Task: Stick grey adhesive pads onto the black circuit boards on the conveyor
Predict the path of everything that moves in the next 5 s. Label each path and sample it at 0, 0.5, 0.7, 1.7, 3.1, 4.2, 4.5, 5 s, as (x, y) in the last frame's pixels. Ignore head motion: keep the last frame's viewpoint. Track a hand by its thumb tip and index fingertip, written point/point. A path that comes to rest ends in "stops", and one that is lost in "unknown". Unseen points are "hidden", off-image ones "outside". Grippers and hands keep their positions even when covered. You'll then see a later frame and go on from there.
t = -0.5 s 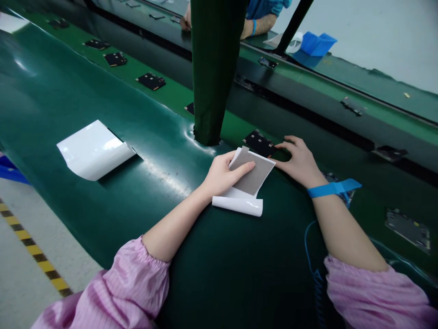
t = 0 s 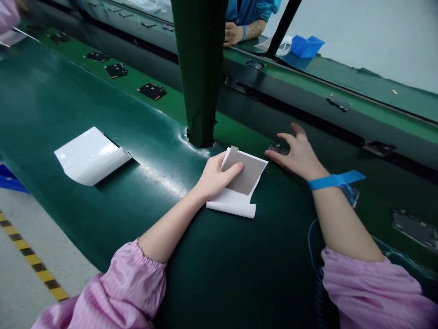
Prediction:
black circuit board: (277, 150) (342, 184) (405, 217) stops
black circuit board: (169, 99) (169, 99) (169, 99) (169, 99) (169, 99) (282, 156) (337, 154) (335, 184)
left hand: (243, 164)/(242, 163) (242, 165)/(240, 168) (241, 161)/(239, 170) (237, 159)/(242, 160) (245, 163)/(244, 163) (240, 166)/(242, 162) (240, 167)/(243, 163) (242, 170)/(250, 168)
right hand: (268, 151)/(276, 139) (246, 154)/(246, 155) (247, 154)/(249, 157) (242, 156)/(245, 159) (266, 146)/(268, 152) (284, 174)/(293, 162) (310, 158)/(320, 144) (256, 163)/(255, 166)

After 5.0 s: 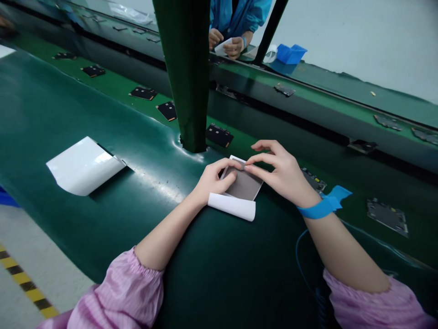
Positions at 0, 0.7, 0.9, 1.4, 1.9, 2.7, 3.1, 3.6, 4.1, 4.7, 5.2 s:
white backing sheet with grey adhesive pads: (239, 187) (242, 184) (241, 183) (241, 184) (240, 183) (242, 181) (245, 188) (244, 192) (241, 196) (247, 198) (246, 197)
black circuit board: (219, 135) (219, 135) (219, 135) (219, 135) (248, 152) (286, 164) (321, 175) stops
left hand: (234, 173)/(242, 171) (233, 171)/(240, 168) (232, 171)/(240, 168) (232, 171)/(240, 169) (232, 172)/(239, 168) (240, 169)/(233, 159) (241, 166)/(226, 170) (245, 171)/(240, 167) (242, 169)/(240, 173) (242, 168)/(239, 177) (244, 170)/(246, 165)
right hand: (247, 166)/(246, 168) (238, 137)/(241, 143) (240, 141)/(243, 145) (248, 146)/(252, 149) (255, 165)/(261, 152) (262, 158)/(254, 156) (252, 167)/(251, 165) (252, 168)/(250, 170) (252, 168)/(252, 175) (257, 165)/(258, 174) (257, 165)/(254, 172)

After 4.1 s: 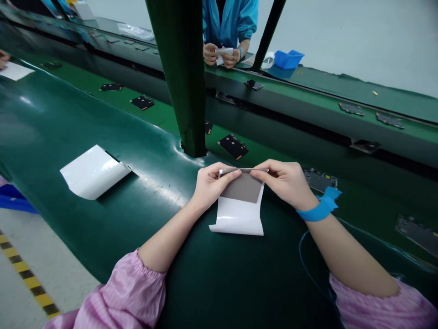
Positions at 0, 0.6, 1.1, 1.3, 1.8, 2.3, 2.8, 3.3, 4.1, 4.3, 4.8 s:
black circuit board: (233, 146) (233, 146) (233, 146) (233, 146) (233, 146) (233, 146) (233, 146) (233, 146) (362, 181) (360, 181) (360, 196)
left hand: (240, 172)/(238, 175) (240, 171)/(238, 180) (241, 172)/(244, 168) (240, 170)/(243, 170) (240, 171)/(240, 174) (241, 172)/(235, 175) (242, 172)/(235, 174) (242, 175)/(232, 177) (243, 176)/(233, 178) (243, 177)/(233, 178) (246, 180)/(238, 179)
right hand: (250, 170)/(251, 178) (254, 168)/(256, 177) (254, 168)/(252, 174) (253, 168)/(252, 175) (252, 168)/(253, 177) (264, 164)/(264, 166) (289, 153)/(288, 158) (307, 174)/(307, 180) (352, 192)/(369, 178) (337, 184)/(352, 174) (266, 174)/(265, 176)

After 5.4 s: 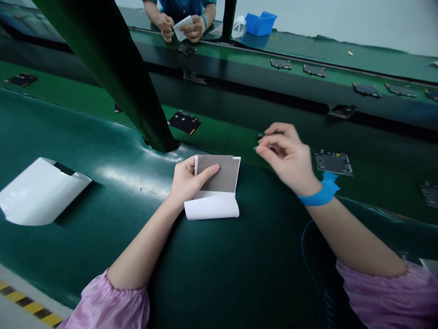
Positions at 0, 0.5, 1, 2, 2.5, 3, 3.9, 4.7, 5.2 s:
black circuit board: (264, 137) (264, 137) (301, 150) (334, 179) stops
black circuit board: (184, 122) (184, 122) (184, 122) (184, 122) (184, 122) (184, 122) (291, 136) (293, 164) (293, 164)
right hand: (257, 146)/(257, 149) (289, 142)/(290, 146) (305, 157)/(304, 142) (246, 158)/(247, 160) (238, 155)/(239, 159) (250, 137)/(253, 142) (293, 143)/(304, 130) (231, 159)/(233, 162) (239, 142)/(240, 145)

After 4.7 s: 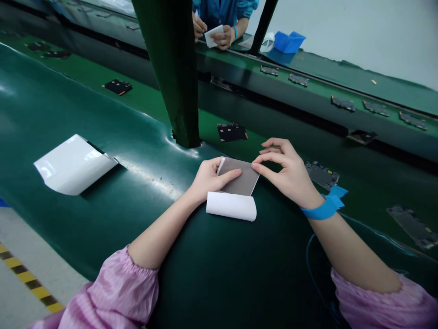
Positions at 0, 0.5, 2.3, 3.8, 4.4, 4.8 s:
white backing sheet with grey adhesive pads: (235, 187) (235, 188) (234, 188) (238, 196) stops
black circuit board: (232, 133) (232, 133) hidden outside stops
left hand: (243, 172)/(238, 169) (242, 171)/(238, 168) (240, 173)/(237, 171) (243, 170)/(238, 169) (244, 167)/(230, 174) (245, 168)/(234, 169)
right hand: (253, 164)/(253, 167) (263, 149)/(262, 152) unknown

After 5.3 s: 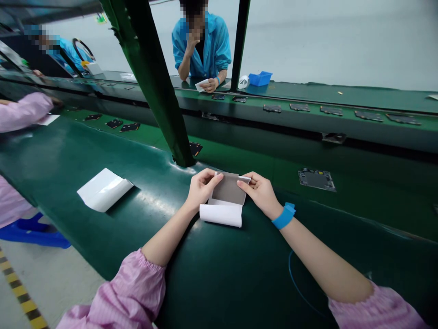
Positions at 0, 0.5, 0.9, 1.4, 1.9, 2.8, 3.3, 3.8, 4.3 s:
black circuit board: (195, 148) (195, 148) (195, 148) (195, 148) (195, 148) (195, 148) (235, 155) (260, 160) (278, 167)
left hand: (225, 175)/(218, 181) (231, 181)/(228, 183) (232, 184)/(229, 187) (232, 184)/(231, 186) (231, 182)/(231, 185) (231, 182)/(231, 185) (231, 182)/(232, 183) (230, 181)/(230, 184) (226, 176)/(223, 180)
right hand: (236, 182)/(240, 183) (235, 182)/(239, 181) (236, 178)/(238, 182) (238, 175)/(241, 181) (228, 151)/(230, 155) (238, 156)/(239, 153) (245, 172)/(252, 163) (252, 165)/(258, 158) (225, 171)/(226, 175)

